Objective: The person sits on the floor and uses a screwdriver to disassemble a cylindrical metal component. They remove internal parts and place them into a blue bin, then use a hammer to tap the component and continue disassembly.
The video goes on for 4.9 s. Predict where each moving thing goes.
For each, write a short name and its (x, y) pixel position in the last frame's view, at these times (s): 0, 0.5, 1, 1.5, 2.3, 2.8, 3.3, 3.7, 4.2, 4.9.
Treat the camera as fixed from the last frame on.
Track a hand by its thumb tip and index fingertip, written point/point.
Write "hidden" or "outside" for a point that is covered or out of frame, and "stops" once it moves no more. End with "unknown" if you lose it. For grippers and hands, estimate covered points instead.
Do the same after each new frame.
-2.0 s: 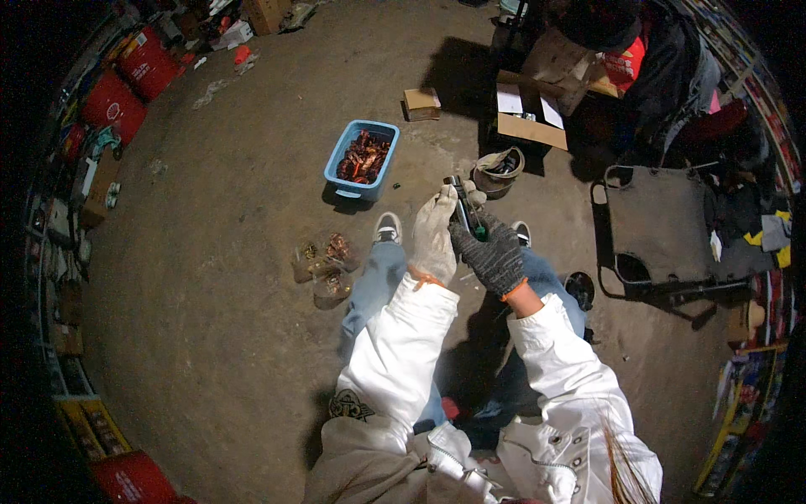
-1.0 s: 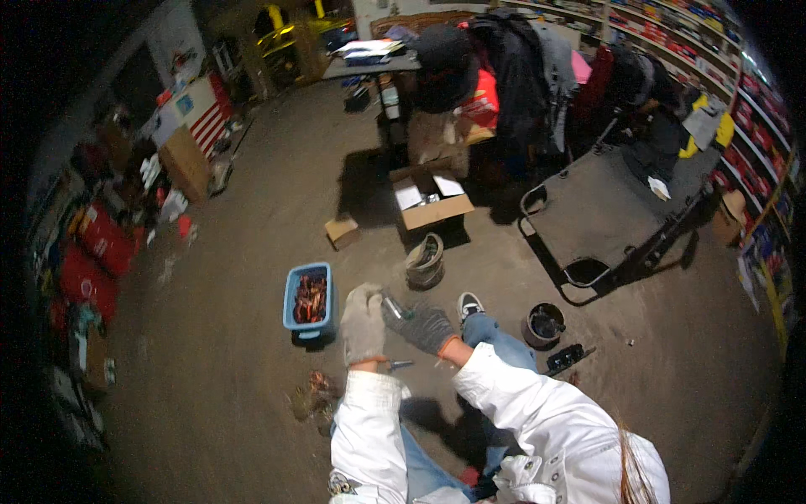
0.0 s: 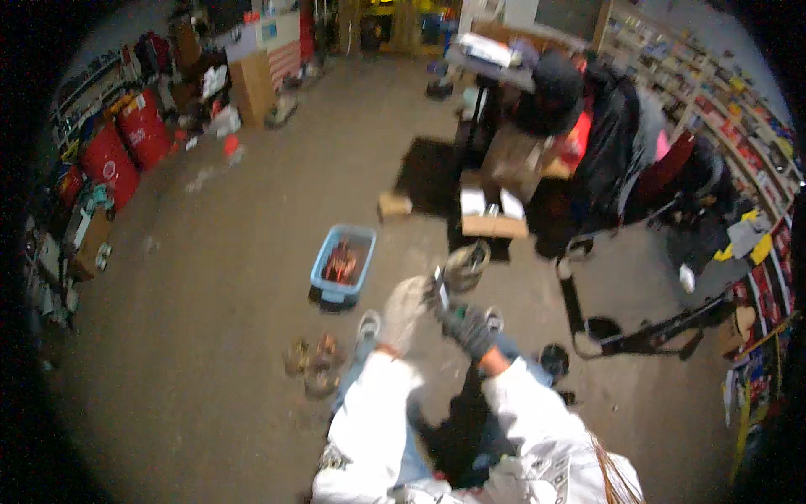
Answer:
shiny metal cylindrical component: (440, 289) (421, 315) (434, 292) (438, 294) (460, 292) (450, 318) (432, 361) (438, 338) (454, 344) (402, 315)
green-handled screwdriver: (456, 311) (459, 326) (468, 288) (450, 292) (472, 290) (469, 309) (462, 352) (455, 325) (500, 286) (461, 367)
small black ring cap: hidden (423, 293) (444, 263) (450, 266) (472, 278) (463, 303) (447, 347) (448, 319) (502, 272) (436, 359)
left hand: (422, 291)/(422, 280) (408, 297)/(428, 299) (426, 282)/(443, 278) (424, 287)/(445, 283) (461, 299)/(463, 307) (458, 327)/(448, 337) (433, 370)/(420, 367) (426, 345)/(433, 326) (443, 344)/(449, 333) (396, 298)/(417, 303)
right hand: (447, 319)/(442, 305) (447, 322)/(456, 311) (465, 308)/(471, 293) (457, 324)/(457, 298) (465, 307)/(471, 288) (475, 327)/(476, 315) (472, 360)/(469, 352) (458, 340)/(452, 333) (499, 296)/(491, 288) (465, 377)/(462, 366)

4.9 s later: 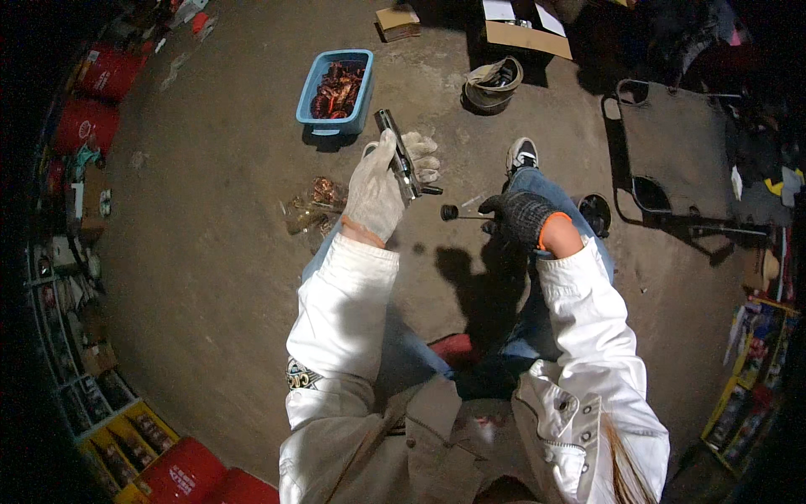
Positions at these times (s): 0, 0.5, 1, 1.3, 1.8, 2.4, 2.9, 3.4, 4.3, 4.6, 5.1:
shiny metal cylindrical component: (398, 154) (397, 148) (418, 133) (388, 125) (402, 129) (442, 136) (390, 134) (388, 123) (403, 132) (401, 134) (401, 125)
green-handled screwdriver: (484, 217) (500, 162) (467, 167) (455, 153) (446, 157) (453, 177) (446, 172) (432, 169) (435, 160) (430, 160) (442, 165)
small black ring cap: (450, 212) (445, 268) (439, 324) (439, 324) (439, 324) (439, 324) (439, 324) (439, 324) (439, 324) (439, 324) hidden
left hand: (386, 131)/(419, 133) (380, 131)/(415, 129) (401, 125)/(433, 117) (370, 114)/(396, 106) (396, 118)/(412, 107) (451, 147)/(450, 142) (378, 116)/(398, 116) (379, 113)/(399, 113) (382, 115)/(406, 115) stops
right hand: (488, 230)/(486, 214) (483, 180)/(492, 177) (440, 183)/(444, 160) (466, 174)/(469, 158) (463, 180)/(461, 157) (471, 190)/(464, 175) (467, 191)/(463, 170) (451, 192)/(447, 169) (443, 175)/(445, 154) (438, 180)/(440, 158) (433, 177)/(438, 162)

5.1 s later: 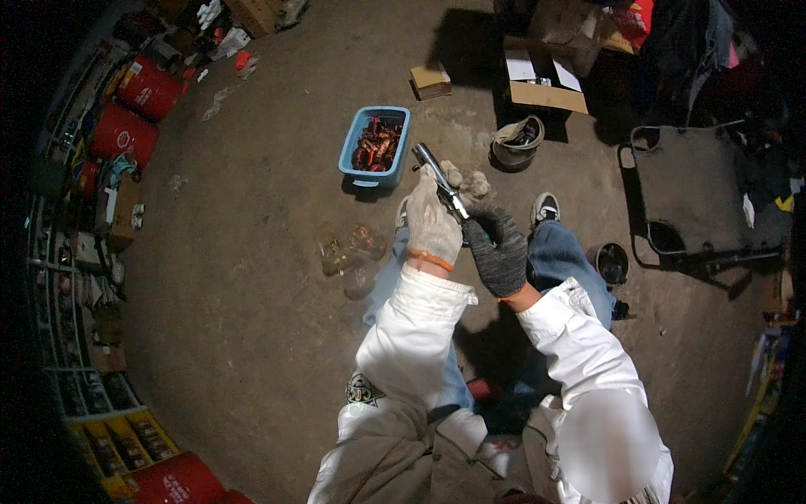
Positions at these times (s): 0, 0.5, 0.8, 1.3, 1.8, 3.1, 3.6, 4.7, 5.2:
shiny metal cylindrical component: (441, 180) (435, 173) (438, 183) (447, 196) (439, 192) (446, 182) (441, 193) (451, 201) (387, 202)
green-handled screwdriver: (475, 216) (485, 220) (484, 220) hidden hidden (488, 207) (502, 202) (503, 194) (531, 179)
left hand: (424, 166)/(449, 170) (416, 162)/(436, 163) (413, 157)/(422, 166) (407, 155)/(431, 167) (396, 159)/(421, 168) (440, 160)/(448, 172) (419, 149)/(435, 160) (433, 160)/(448, 172) (378, 184)/(383, 190)
right hand: (467, 227)/(472, 213) (470, 215)/(473, 214) (471, 219)/(473, 215) (475, 226)/(472, 220) (471, 226)/(471, 202) (468, 214)/(480, 200) (494, 212)/(488, 217) (486, 222)/(481, 217) (510, 217)/(505, 216)

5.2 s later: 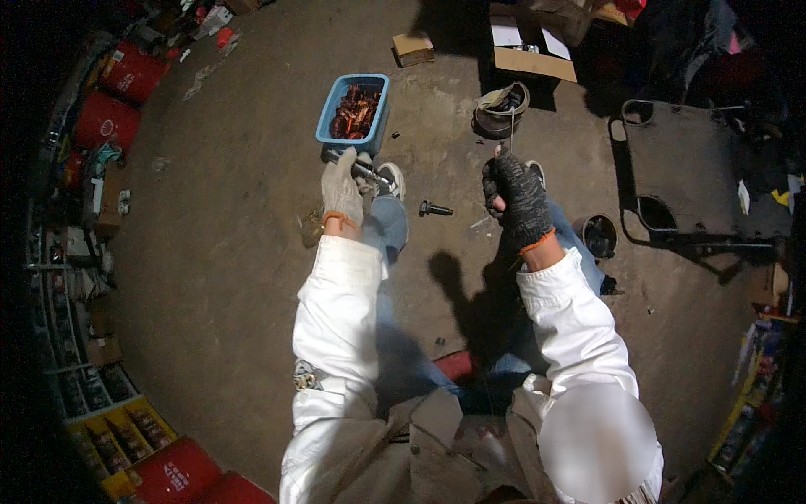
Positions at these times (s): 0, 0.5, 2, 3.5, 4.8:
shiny metal cylindrical component: (359, 169) (409, 177) (412, 140) stops
green-handled screwdriver: (511, 142) (564, 168) (526, 194) (369, 174) (399, 199)
dark bolt-shaped metal part: (436, 209) (436, 209) (438, 191) stops
long-handled hammer: hidden hidden hidden (610, 298) (555, 331)
left hand: (350, 151)/(356, 157) (405, 169)/(408, 179) (432, 207)/(426, 195) (361, 156)/(382, 157) (382, 170)/(398, 167)
right hand: (488, 183)/(484, 182) (559, 183)/(543, 188) (513, 209)/(506, 201) (568, 251)/(568, 239) (548, 329)/(554, 321)

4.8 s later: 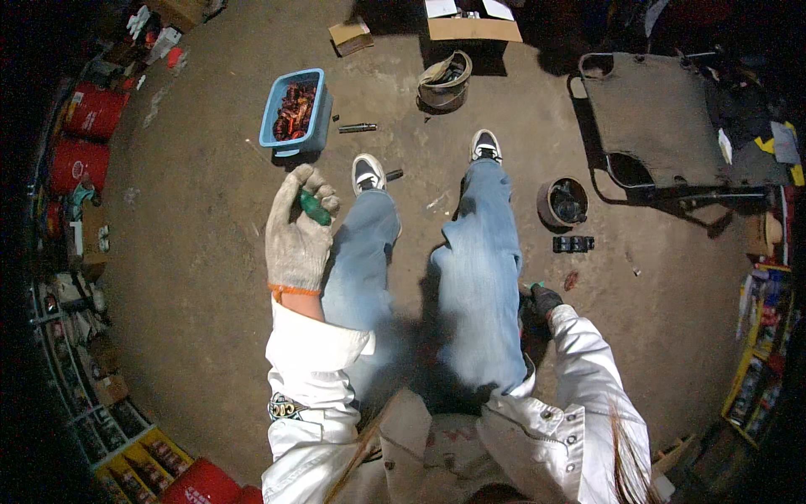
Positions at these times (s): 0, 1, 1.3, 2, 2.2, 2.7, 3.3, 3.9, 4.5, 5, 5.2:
green-handled screwdriver: (311, 204) (309, 179) (276, 213) (249, 213) (249, 216) (223, 217) (225, 222) (225, 221) (220, 230) (219, 223) (218, 232)
long-handled hammer: (534, 302) (456, 116) (449, 237) (442, 221) (450, 210) (439, 173) (447, 123) (455, 172) (432, 189) (424, 208) (441, 203)
left hand: (288, 179)/(305, 172) (300, 164)/(308, 164) (259, 198)/(276, 192) (243, 213)/(258, 205) (241, 208)/(258, 199) (234, 230)/(246, 211) (233, 233)/(248, 216) (233, 234)/(250, 217) (232, 238)/(240, 220) (226, 234)/(236, 219) (225, 238)/(235, 222)
right hand: (524, 303)/(531, 293) (437, 97)/(446, 109) (428, 232)/(437, 235) (432, 223)/(434, 235) (440, 215)/(441, 220) (430, 189)/(436, 188) (438, 153)/(442, 160) (451, 190)/(454, 186) (428, 194)/(434, 200) (423, 221)/(435, 232) (431, 220)/(442, 218)

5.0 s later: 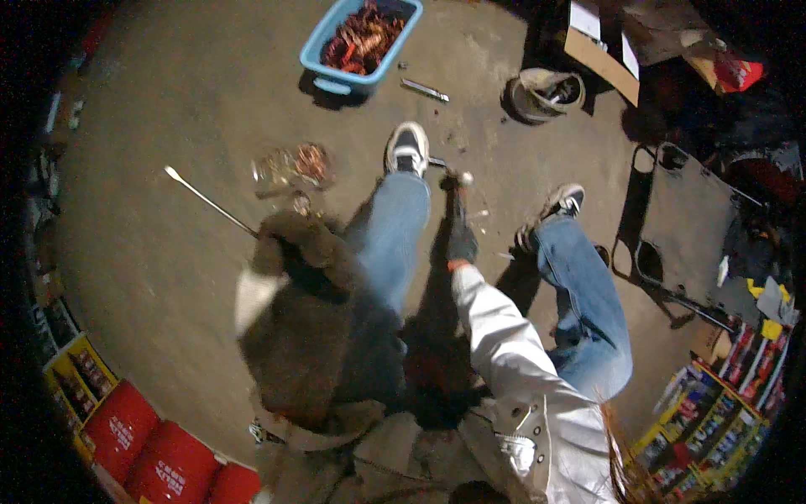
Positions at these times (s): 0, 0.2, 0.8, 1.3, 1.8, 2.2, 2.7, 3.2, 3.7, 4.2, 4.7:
green-handled screwdriver: (242, 224) (233, 232) (247, 238) (251, 225) (406, 254) (541, 327) (531, 282) (526, 290) (505, 324) (499, 324) (502, 292)
long-handled hammer: (460, 214) (482, 218) (489, 226) (482, 241) stops
small brass fitting: hidden hidden hidden hidden (524, 205) (578, 306) (571, 304) (565, 310) (571, 327) (571, 320) (561, 309)
left hand: (253, 248)/(289, 231) (245, 246)/(273, 222) (241, 254)/(270, 234) (249, 245)/(281, 237) (456, 255)/(461, 220) (580, 336)/(603, 299) (554, 297)/(570, 275) (559, 313)/(574, 277) (552, 336)/(565, 303) (549, 328)/(566, 311) (542, 311)/(559, 284)
right hand: (452, 227)/(457, 241) (462, 231)/(471, 230) (482, 230)/(490, 238) (449, 179)/(453, 172) (516, 210)/(516, 187) (592, 309)/(585, 264) (590, 333)/(588, 286) (595, 316)/(596, 280) (582, 336)/(590, 305) (581, 332)/(584, 298) (592, 304)/(585, 277)

